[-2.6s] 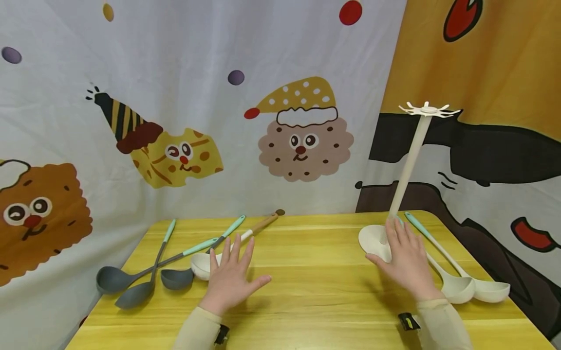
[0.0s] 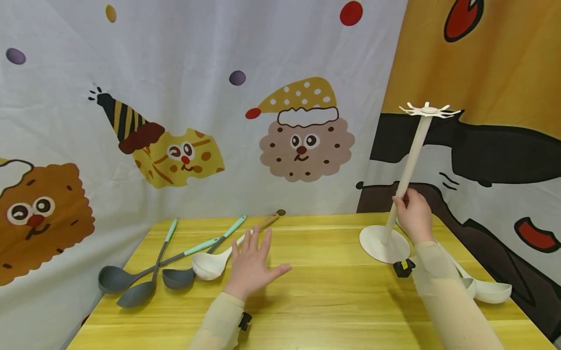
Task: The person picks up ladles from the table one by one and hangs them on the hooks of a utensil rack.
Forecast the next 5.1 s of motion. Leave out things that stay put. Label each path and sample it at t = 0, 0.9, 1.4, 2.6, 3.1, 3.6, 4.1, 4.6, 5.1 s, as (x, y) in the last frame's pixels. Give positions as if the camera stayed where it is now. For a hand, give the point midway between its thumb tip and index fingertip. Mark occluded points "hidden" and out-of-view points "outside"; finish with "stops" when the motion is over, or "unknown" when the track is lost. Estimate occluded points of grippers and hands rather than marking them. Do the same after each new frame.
white utensil rack: (407, 177) (397, 179) (372, 178) (325, 183) (315, 187) (310, 188) (305, 191) (302, 194) (301, 194)
left hand: (281, 248) (288, 236) (287, 226) (278, 210) unknown
right hand: (402, 196) (391, 198) (366, 199) (320, 203) (312, 206) (306, 208) (302, 213) (299, 216) (299, 218)

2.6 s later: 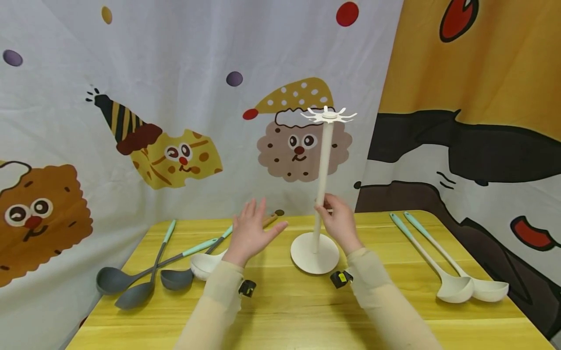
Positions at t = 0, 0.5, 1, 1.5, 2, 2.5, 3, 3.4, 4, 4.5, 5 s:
white utensil rack: (323, 183) (313, 187) (308, 188) (302, 191) stops
white ladle with wooden handle: (226, 253) (226, 253) (226, 253) (226, 253) (226, 253) (226, 253) (226, 253) (226, 253) (226, 253) (241, 241) (238, 242)
right hand: (318, 203) (310, 206) (304, 208) (300, 213) (297, 216) stops

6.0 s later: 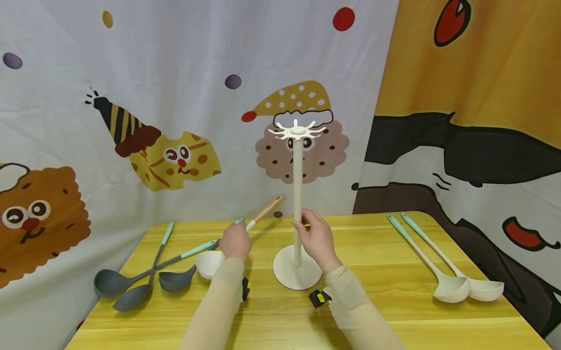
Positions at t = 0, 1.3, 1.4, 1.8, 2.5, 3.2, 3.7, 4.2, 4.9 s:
white ladle with wooden handle: (241, 235) (245, 218) (246, 215) (248, 208) (251, 196) (250, 187) (252, 186) (254, 187) (258, 186)
left hand: (247, 236) (251, 217) (251, 214) (252, 207) (253, 195) (253, 188) (255, 188) (258, 189) (263, 189)

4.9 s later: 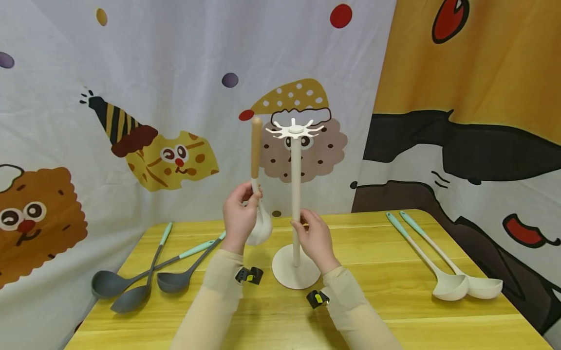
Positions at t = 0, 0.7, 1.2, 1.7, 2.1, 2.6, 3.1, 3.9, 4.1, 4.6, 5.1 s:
white ladle with wooden handle: (255, 187) (259, 187) (264, 188) (267, 190) (268, 190) (269, 190) stops
left hand: (261, 189) (264, 189) (269, 190) (273, 192) (274, 193) (274, 194) (275, 194) (274, 196) (273, 198) (268, 199) (260, 201)

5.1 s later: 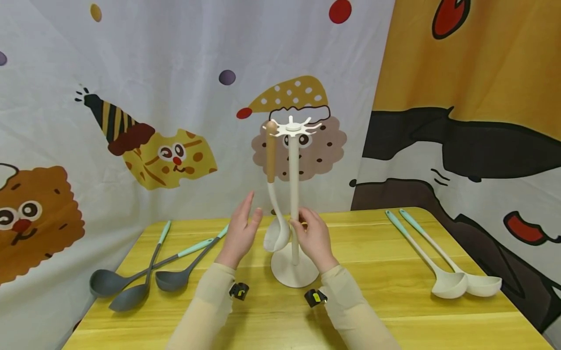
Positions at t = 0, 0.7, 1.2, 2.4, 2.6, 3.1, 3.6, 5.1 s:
left hand: (258, 200) (250, 204) (247, 211) unknown

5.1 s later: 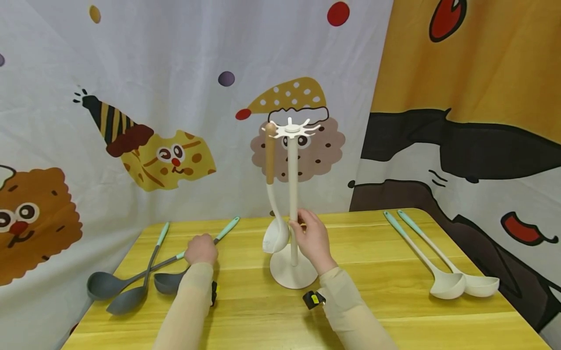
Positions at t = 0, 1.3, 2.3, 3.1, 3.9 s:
gray ladle with mint handle: (202, 254) (204, 254) (220, 240) (228, 232) (230, 223)
left hand: (210, 249) (207, 251) (223, 241) (232, 233) (234, 224)

